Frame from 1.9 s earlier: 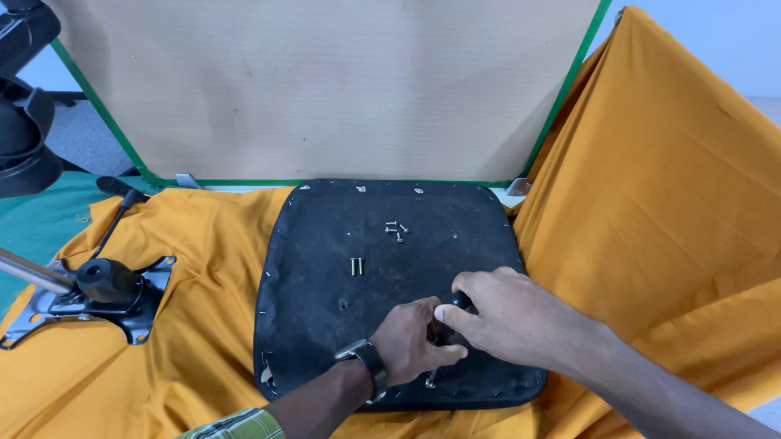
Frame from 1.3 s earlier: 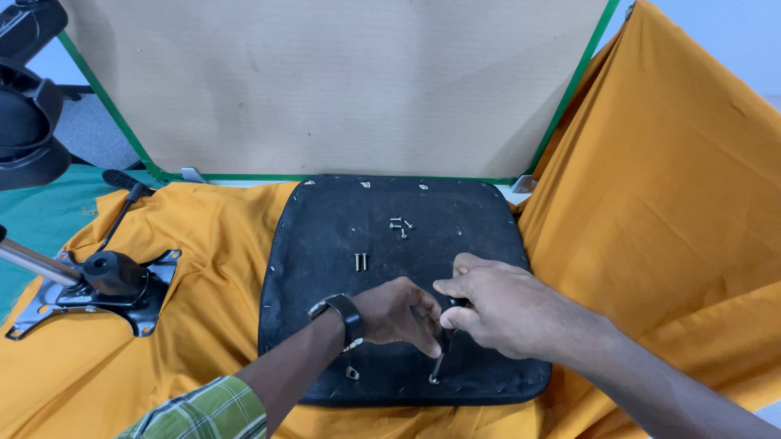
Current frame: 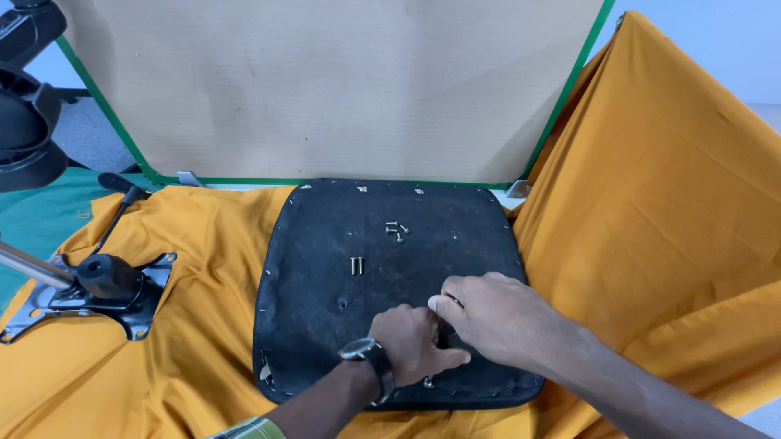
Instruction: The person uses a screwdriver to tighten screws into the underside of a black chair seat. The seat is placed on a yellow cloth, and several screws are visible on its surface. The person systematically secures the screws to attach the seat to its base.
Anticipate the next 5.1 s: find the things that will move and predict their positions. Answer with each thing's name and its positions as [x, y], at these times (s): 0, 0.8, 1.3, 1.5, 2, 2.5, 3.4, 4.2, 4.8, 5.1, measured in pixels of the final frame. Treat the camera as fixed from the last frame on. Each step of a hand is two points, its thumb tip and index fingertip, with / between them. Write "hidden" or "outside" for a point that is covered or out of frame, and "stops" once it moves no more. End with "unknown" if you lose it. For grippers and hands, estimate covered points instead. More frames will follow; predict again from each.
black-handled screwdriver: [444, 332] [446, 342] [444, 350] [444, 344] [445, 349] [441, 344] [446, 341] stops
left hand: [466, 360]/[431, 345] [432, 369]/[432, 366] [450, 379]/[439, 356] [460, 359]/[443, 352] [433, 357]/[450, 341] [453, 371]/[442, 351] [437, 358]/[451, 345] [470, 353]/[450, 333] [427, 351]/[446, 341] [437, 357]/[439, 350]
right hand: [434, 298]/[448, 318] [464, 340]/[437, 336] [418, 317]/[452, 352] [426, 311]/[463, 345] [486, 352]/[459, 350] [447, 337]/[469, 331] [484, 342]/[465, 342] [441, 301]/[468, 322] [447, 325]/[458, 313] [452, 346]/[441, 326]

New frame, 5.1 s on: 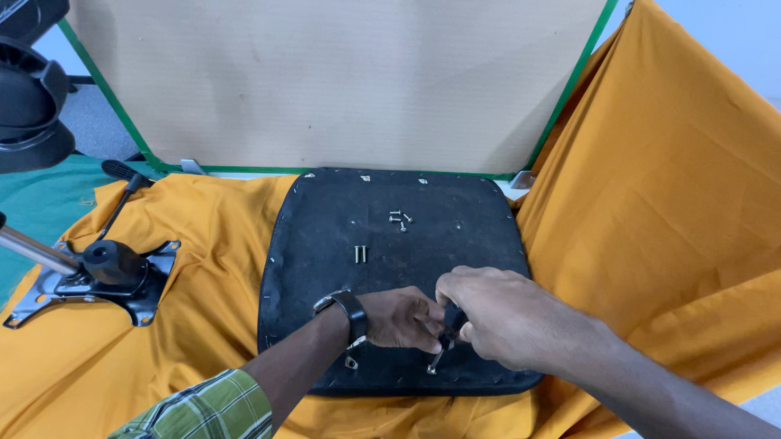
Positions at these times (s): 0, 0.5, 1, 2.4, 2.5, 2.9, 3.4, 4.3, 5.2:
left hand: [441, 349]/[443, 342] [455, 351]/[447, 335] [453, 378]/[415, 351] [475, 360]/[445, 336] [464, 373]/[444, 338] [430, 358]/[441, 339] [446, 358]/[430, 357] [447, 361]/[431, 336] [435, 370]/[431, 345]
right hand: [457, 338]/[446, 318] [427, 301]/[471, 330] [451, 311]/[469, 304] [451, 309]/[477, 323] [446, 314]/[469, 313] [442, 347]/[442, 333] [478, 350]/[442, 327] [435, 307]/[455, 306] [429, 370]/[432, 343]

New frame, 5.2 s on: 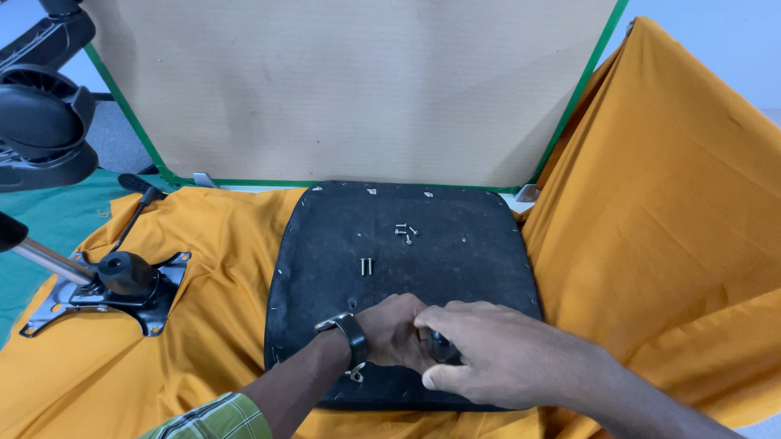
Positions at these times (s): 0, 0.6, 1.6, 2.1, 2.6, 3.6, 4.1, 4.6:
black-handled screwdriver: [443, 346] [446, 346] [447, 333] [452, 339] [453, 330] [448, 336] [445, 335] [449, 343]
left hand: [438, 380]/[434, 354] [444, 381]/[425, 359] [443, 366]/[436, 351] [449, 364]/[438, 354] [445, 357]/[452, 348] [441, 352]/[452, 336] [444, 367]/[440, 345] [470, 345]/[450, 355]
right hand: [432, 379]/[435, 352] [442, 316]/[465, 339] [420, 338]/[430, 343] [446, 314]/[470, 324] [456, 340]/[447, 317] [441, 311]/[463, 310] [460, 344]/[438, 326] [426, 310]/[470, 316]

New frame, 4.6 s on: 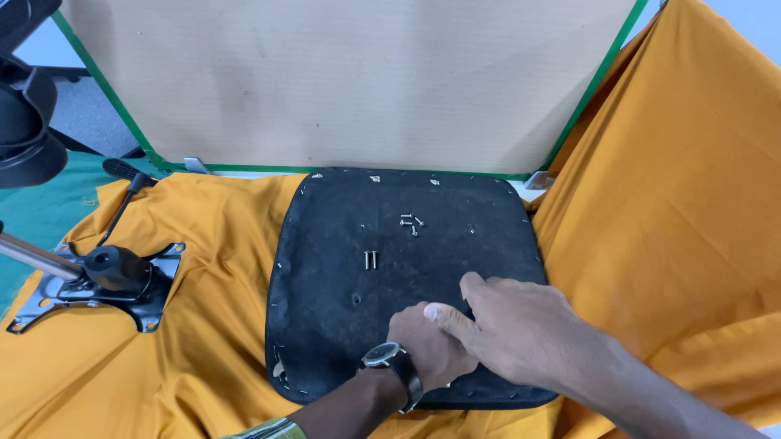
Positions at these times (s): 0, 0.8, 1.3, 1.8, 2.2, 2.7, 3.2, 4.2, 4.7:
black-handled screwdriver: [457, 341] [466, 358] [476, 334] [474, 336] hidden hidden hidden [482, 304] [482, 305]
left hand: [477, 341]/[456, 351] [439, 376]/[443, 365] [437, 387]/[451, 388] [448, 393]/[435, 384] [448, 389]/[447, 390] [445, 382]/[452, 380] [443, 387]/[454, 385] [441, 381]/[454, 380] [446, 384]/[438, 373]
right hand: [434, 309]/[479, 313] [464, 350]/[445, 291] [473, 321]/[468, 276] [472, 322]/[474, 287] [471, 326]/[474, 296] [458, 324]/[458, 289] [460, 325]/[464, 293] [480, 289]/[497, 263] [477, 291]/[497, 264]

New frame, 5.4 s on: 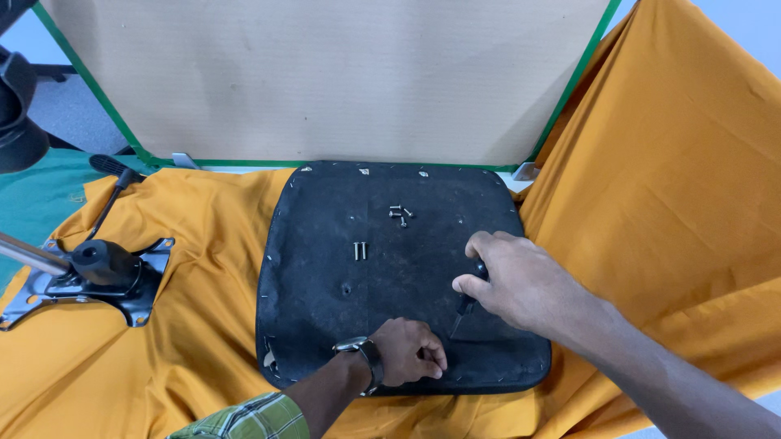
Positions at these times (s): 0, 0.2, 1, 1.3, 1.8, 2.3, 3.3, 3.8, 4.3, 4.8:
right hand: [460, 284]/[479, 259] [459, 285]/[480, 260] [458, 288]/[480, 264] [455, 286]/[478, 261] [455, 287]/[478, 266] [453, 287]/[476, 263] [448, 292]/[472, 268] stops

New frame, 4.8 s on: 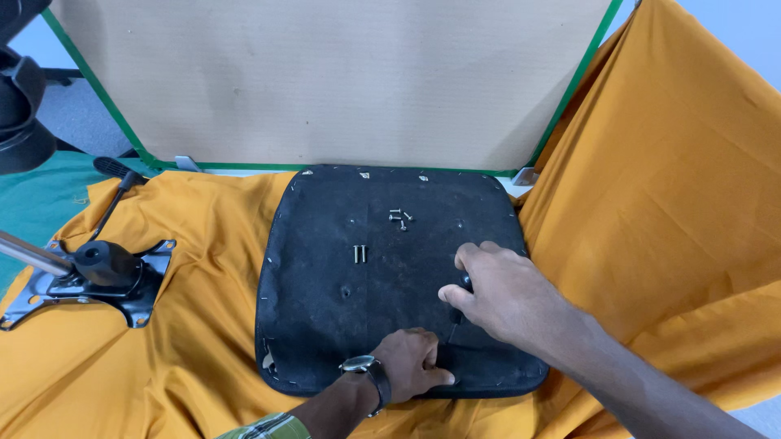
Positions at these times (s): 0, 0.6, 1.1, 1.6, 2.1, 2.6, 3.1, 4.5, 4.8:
black-handled screwdriver: [458, 309] [457, 310] [456, 312] [457, 310] [456, 310] [455, 313] [457, 321] [458, 332] [456, 323]
left hand: [451, 383]/[425, 370] [441, 379]/[429, 373] [436, 372]/[442, 371] [418, 342]/[414, 338] [365, 319]/[370, 304] [337, 321]/[358, 308] [413, 376]/[430, 347] [433, 378]/[441, 373] [434, 378]/[442, 373]
right hand: [447, 294]/[471, 273] [445, 295]/[469, 270] [444, 297]/[470, 274] [449, 295]/[476, 276] [447, 288]/[469, 267] [444, 285]/[461, 268] [445, 296]/[461, 268] [451, 321]/[465, 302] [444, 319]/[458, 289]

